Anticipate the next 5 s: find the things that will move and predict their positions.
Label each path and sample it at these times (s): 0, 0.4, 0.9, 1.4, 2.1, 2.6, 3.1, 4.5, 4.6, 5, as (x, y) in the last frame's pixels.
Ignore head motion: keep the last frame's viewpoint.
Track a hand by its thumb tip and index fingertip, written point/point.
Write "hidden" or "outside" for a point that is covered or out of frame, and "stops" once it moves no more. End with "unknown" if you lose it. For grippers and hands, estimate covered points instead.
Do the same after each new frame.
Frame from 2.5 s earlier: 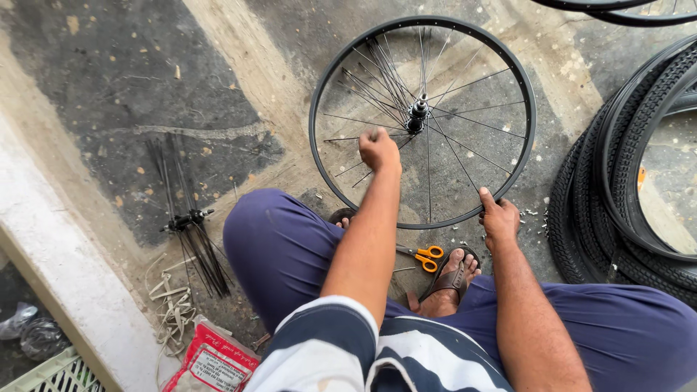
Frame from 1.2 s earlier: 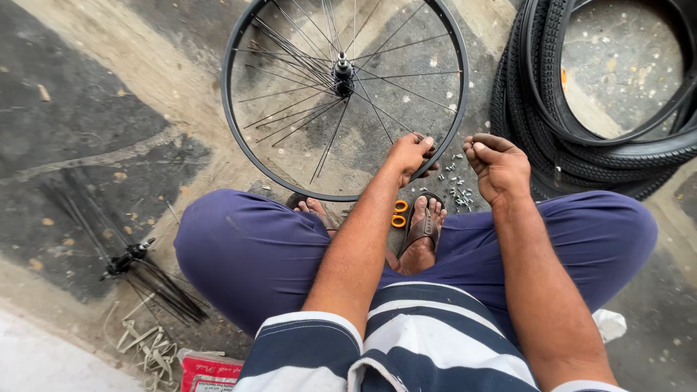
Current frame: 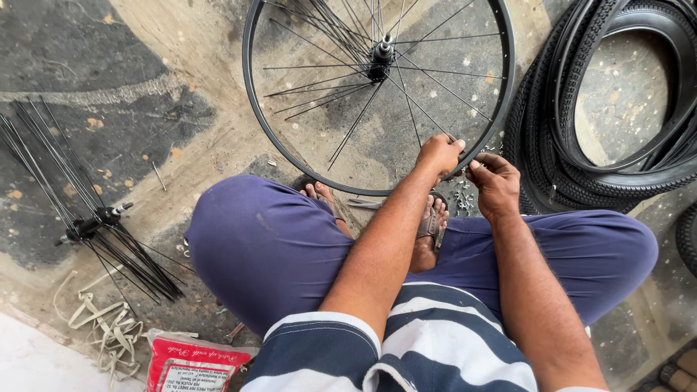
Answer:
left hand: (463, 142)/(457, 148) (460, 143)/(452, 148) (459, 142)/(454, 148) (460, 141)/(458, 151) (461, 136)/(459, 146) (457, 134)/(455, 140) (460, 129)/(456, 136) (444, 131)/(422, 119) (425, 130)/(396, 101) (434, 150)/(431, 147)
right hand: (475, 163)/(476, 156) (464, 164)/(465, 160) (470, 159)/(472, 153) (464, 158)/(466, 153) (461, 147)/(463, 139) (459, 144)/(462, 136) (457, 141)/(458, 133) (457, 137)/(454, 138) (460, 136)/(459, 138) (481, 138)/(479, 133)

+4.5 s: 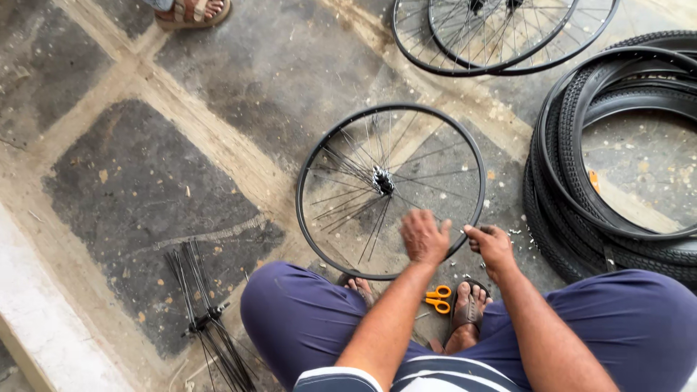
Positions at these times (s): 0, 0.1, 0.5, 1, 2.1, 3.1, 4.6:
left hand: (447, 222)/(427, 216) (431, 224)/(400, 206) (450, 241)/(449, 239) (471, 220)/(472, 220) (480, 218)/(482, 218) (479, 218)/(480, 219) (472, 213)/(465, 209)
right hand: (465, 225)/(467, 228) (467, 224)/(470, 227) (485, 222)/(483, 219) (501, 236)/(503, 235) (491, 231)/(492, 225) (491, 231)/(491, 227) (483, 223)/(486, 215)

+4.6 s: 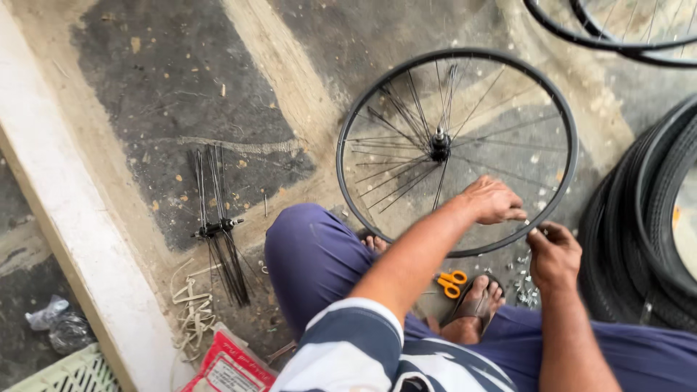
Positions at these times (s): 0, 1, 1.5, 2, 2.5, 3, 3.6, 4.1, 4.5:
black bicycle wheel with partly laced spokes: (451, 150) (438, 165) (437, 166) (440, 168) (437, 167) (439, 166) stops
left hand: (527, 216)/(519, 207) (528, 224)/(522, 223) (527, 225)/(524, 219) (521, 225)/(512, 222) (529, 224)/(527, 218) (529, 218)/(527, 222) (540, 214)/(531, 220) (553, 200)/(556, 177) (372, 89)/(361, 72)
right hand: (531, 228)/(538, 220) (529, 230)/(533, 225) (528, 231)/(532, 224) (531, 236)/(532, 229) (533, 232)/(536, 226) (533, 233)/(540, 225) (558, 221)/(555, 219) (543, 222)/(538, 224) (538, 219)/(537, 223)

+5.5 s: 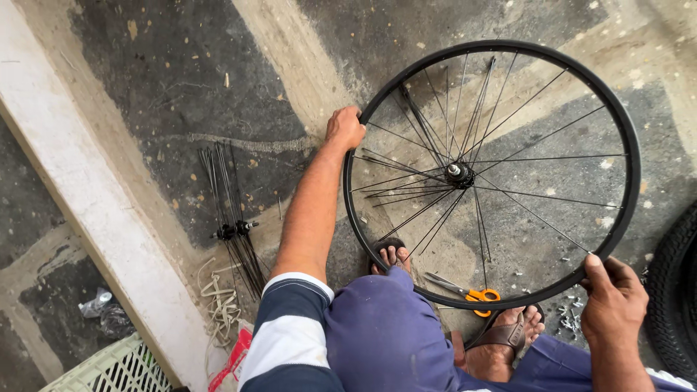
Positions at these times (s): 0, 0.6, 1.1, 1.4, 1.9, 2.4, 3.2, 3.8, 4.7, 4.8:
black bicycle wheel with partly laced spokes: (481, 175) (480, 176) (480, 176) (478, 177) (479, 177) (481, 179) (466, 179) (462, 220) (469, 179) (464, 179)
left hand: (363, 125)/(360, 113) (383, 96)/(383, 82) (376, 102)/(381, 85) (378, 101)/(382, 88) (403, 75)/(414, 60) (422, 65)/(431, 52) (552, 249)/(557, 241) (509, 264)/(505, 247) (563, 244)/(578, 221) (564, 240)/(568, 227)
right hand: (593, 259)/(597, 254) (587, 261)/(589, 257) (590, 260)/(592, 254) (587, 260)/(590, 254) (585, 260)/(591, 253) (585, 257)/(587, 251) (511, 285)/(517, 292) (505, 318)/(516, 316) (536, 266)/(543, 264) (524, 271)/(528, 271)

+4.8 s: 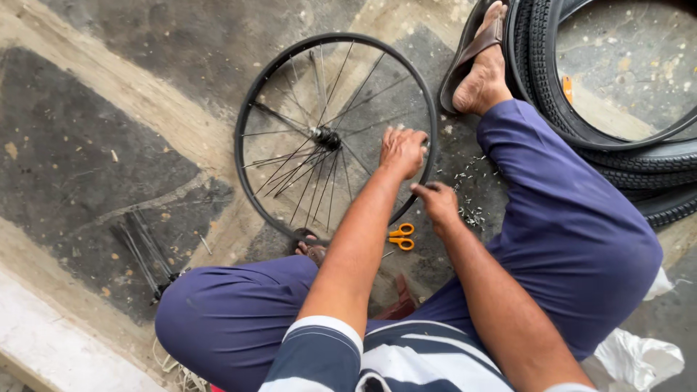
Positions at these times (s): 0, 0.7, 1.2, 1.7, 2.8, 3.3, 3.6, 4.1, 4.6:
black bicycle wheel with partly laced spokes: (333, 138) (335, 140) (343, 137) (342, 135) stops
left hand: (423, 148)/(423, 138) (425, 164)/(423, 162) (436, 126)/(433, 116) (432, 121)/(434, 133) (380, 153)/(376, 161) (338, 143)/(344, 158) (343, 154)/(328, 159) (375, 157)/(368, 162) (374, 163)/(365, 163)
right hand: (410, 185)/(418, 187) (407, 198)/(411, 200) (418, 198)/(420, 202) (416, 197)/(419, 200) (420, 175)/(427, 199) (416, 179)/(420, 195) (416, 178)/(424, 194) (414, 181)/(421, 198) (412, 188)/(416, 200)

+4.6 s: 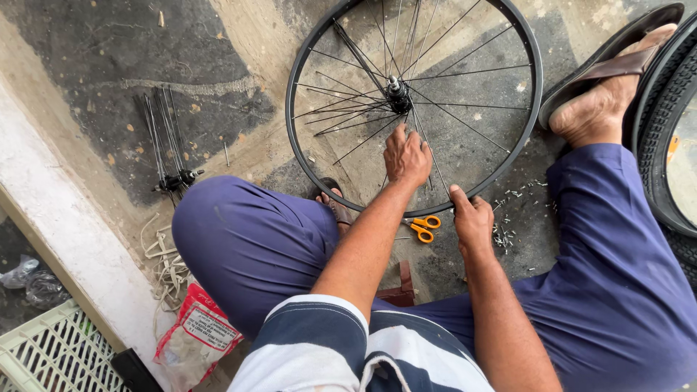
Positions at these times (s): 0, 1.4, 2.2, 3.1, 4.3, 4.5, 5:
left hand: (426, 145)/(415, 140) (373, 89)/(377, 89) (368, 89)/(375, 93) (415, 167)/(412, 160) (487, 172)/(480, 177) stops
right hand: (455, 187)/(452, 201) (456, 187)/(461, 201) (451, 189)/(457, 202) (441, 188)/(448, 196) (511, 200)/(513, 198) (521, 194)/(517, 200) (501, 197)/(504, 192)

